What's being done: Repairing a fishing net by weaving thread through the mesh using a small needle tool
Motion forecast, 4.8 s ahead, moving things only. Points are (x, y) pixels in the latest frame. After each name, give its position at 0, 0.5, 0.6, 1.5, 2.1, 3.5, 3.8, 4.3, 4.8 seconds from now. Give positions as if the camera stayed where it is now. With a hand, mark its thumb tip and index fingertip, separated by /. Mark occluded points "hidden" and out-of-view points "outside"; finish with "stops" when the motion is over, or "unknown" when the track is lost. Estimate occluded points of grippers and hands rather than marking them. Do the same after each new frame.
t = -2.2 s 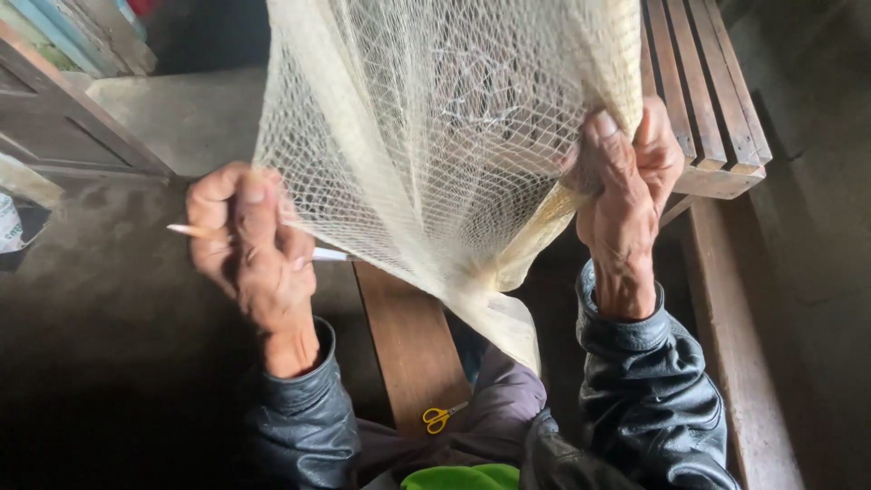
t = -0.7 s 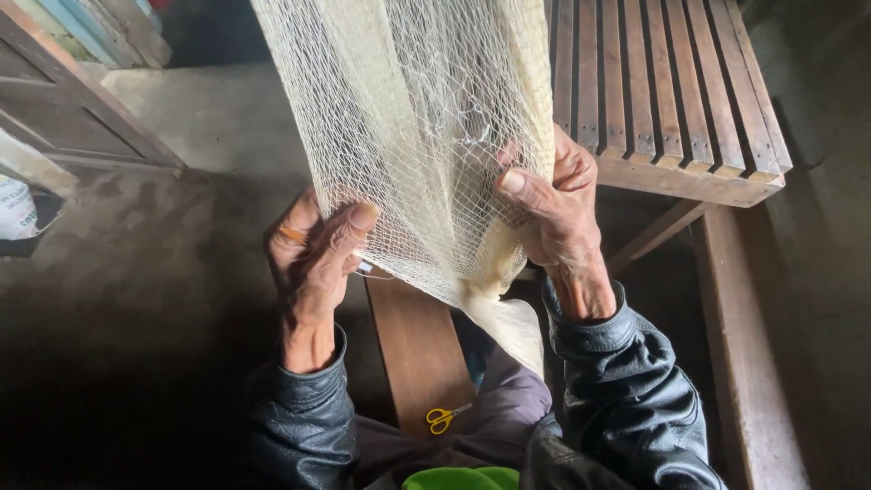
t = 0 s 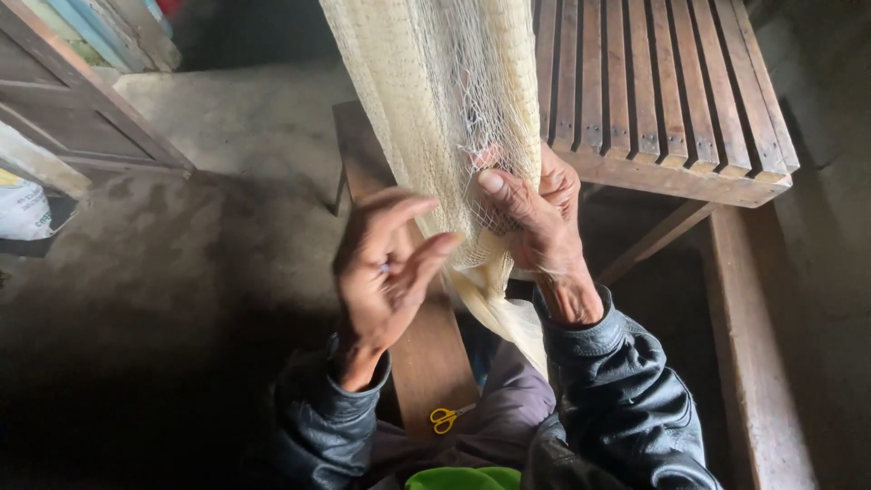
cream fishing net: (456, 143) (460, 148) (459, 148) (468, 144) (461, 144) (468, 142) stops
netting needle with white thread: (381, 268) (383, 254) (375, 245) (369, 221) (369, 228) (382, 232) (383, 236) (386, 245) (372, 198)
left hand: (451, 236)/(426, 198) (438, 202)/(442, 199) (424, 184)/(436, 187) (386, 146)/(396, 157) (400, 169)/(395, 191) (414, 181)/(417, 196) (431, 196)/(418, 174) (420, 179)/(424, 176) (412, 140)/(414, 138)
right hand: (480, 178)/(491, 162) (478, 178)/(489, 148) (477, 182)/(485, 158) (491, 173)/(505, 165) (529, 143)/(524, 120) (483, 161)/(510, 177) (485, 160)/(493, 152) (489, 161)/(490, 154) (475, 172)/(478, 178)

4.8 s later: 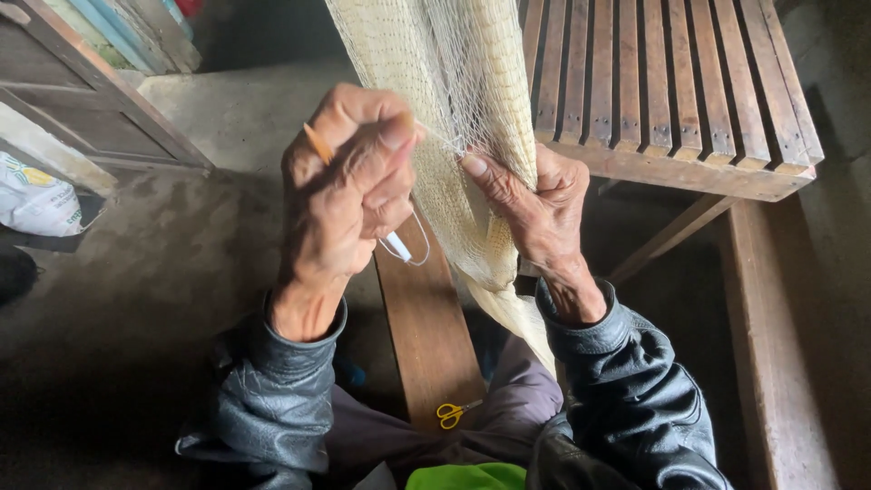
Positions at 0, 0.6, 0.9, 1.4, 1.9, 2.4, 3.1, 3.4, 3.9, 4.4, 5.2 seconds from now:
cream fishing net: (460, 143) (460, 149) (458, 144) (455, 137) (465, 134) (468, 133) (482, 135) (477, 135) (459, 141) (455, 148) (434, 156)
netting needle with white thread: (358, 193) (365, 215) (390, 225) (355, 256) (362, 248) (350, 255) (330, 226) (327, 222) (362, 226) (332, 251) (308, 261)
left hand: (396, 135)/(400, 134) (384, 145)/(409, 161) (424, 155)/(424, 167) (377, 199)/(384, 203) (390, 190)/(397, 197) (383, 203)/(384, 206) (306, 160)/(345, 171) (328, 150)/(355, 151) (385, 156)/(383, 172) (349, 185)/(356, 191) (324, 202)/(338, 198)
right hand: (468, 167)/(471, 173) (486, 158)/(489, 161) (475, 166)/(483, 152) (520, 123)/(519, 123) (514, 135)/(522, 129) (557, 95)/(552, 101) (532, 121)/(537, 112) (529, 133)/(530, 120) (529, 119)/(521, 116) (583, 112)/(578, 107) (555, 127)/(547, 122)

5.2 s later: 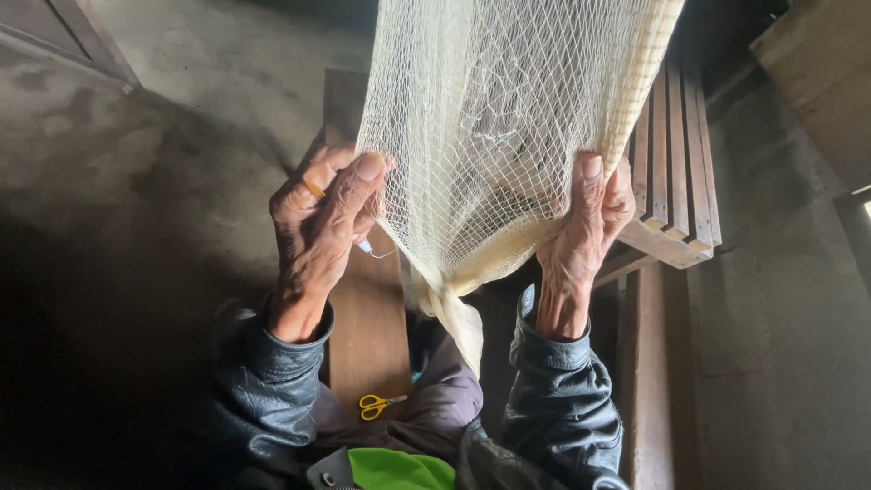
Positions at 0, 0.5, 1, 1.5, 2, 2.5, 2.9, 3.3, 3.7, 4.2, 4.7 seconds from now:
netting needle with white thread: (338, 216) (332, 215) (323, 211) (321, 209) (327, 211) (337, 214) (336, 217) (332, 210) (329, 210) (334, 227) (349, 229)
left hand: (378, 161)/(383, 161) (376, 158)/(381, 163) (366, 152)/(370, 154) (364, 151)/(371, 149) (370, 157)/(374, 152) (385, 162)/(385, 164) (377, 173)/(377, 162) (375, 164)/(369, 152) (371, 166)/(366, 156) (378, 188)/(367, 181) (394, 189)/(385, 188)
right hand: (596, 158)/(587, 151) (592, 164)/(585, 153) (591, 164)/(584, 149) (587, 168)/(595, 148) (570, 168)/(585, 145) (582, 157)/(605, 136) (584, 163)/(588, 152) (584, 174)/(592, 148) (587, 166)/(581, 159) (597, 167)/(590, 162) (603, 163)/(589, 160)

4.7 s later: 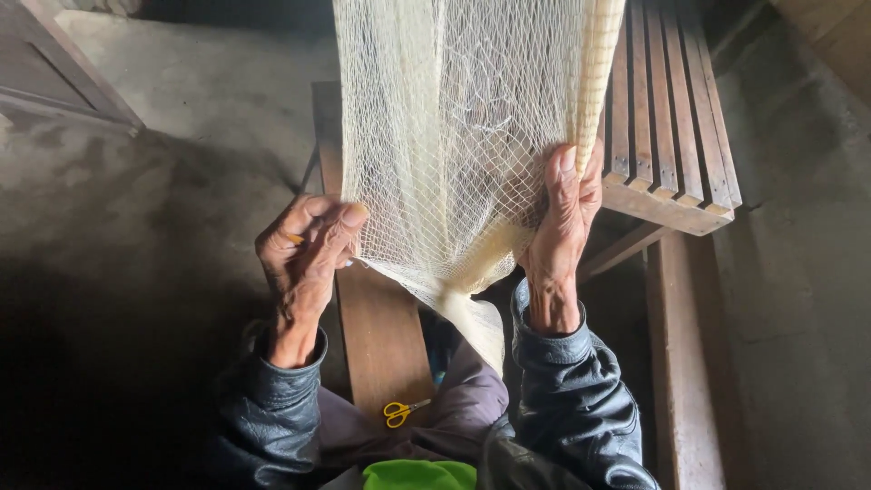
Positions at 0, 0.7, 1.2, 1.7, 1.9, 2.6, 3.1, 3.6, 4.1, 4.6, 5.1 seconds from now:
cream fishing net: (463, 150) (488, 149) (488, 146) (488, 144) (489, 144) (498, 149) (492, 152) (496, 161) (510, 163) (508, 118) (491, 149)
netting needle with white thread: (320, 250) (317, 238) (328, 234) (345, 155) (388, 114) (398, 71) (382, 70) (381, 89) (384, 82) (421, 121) (531, 295)
left hand: (360, 203)/(351, 204) (305, 175)/(337, 196) (300, 172)/(340, 212) (390, 155)/(423, 116) (444, 113)/(456, 100) (475, 62)/(494, 81) (482, 90)/(470, 119) (491, 114)/(480, 136) (488, 140)/(455, 159) (531, 128)/(524, 156) (536, 359)/(576, 356)
right hand: (571, 146)/(559, 144) (564, 147)/(560, 140) (567, 131)/(567, 137) (557, 158)/(547, 124) (552, 159)/(544, 119) (552, 167)/(541, 122) (545, 168)/(533, 130) (533, 178)/(528, 131) (543, 179)/(533, 138) (527, 187)/(522, 137) (539, 173)/(524, 168)

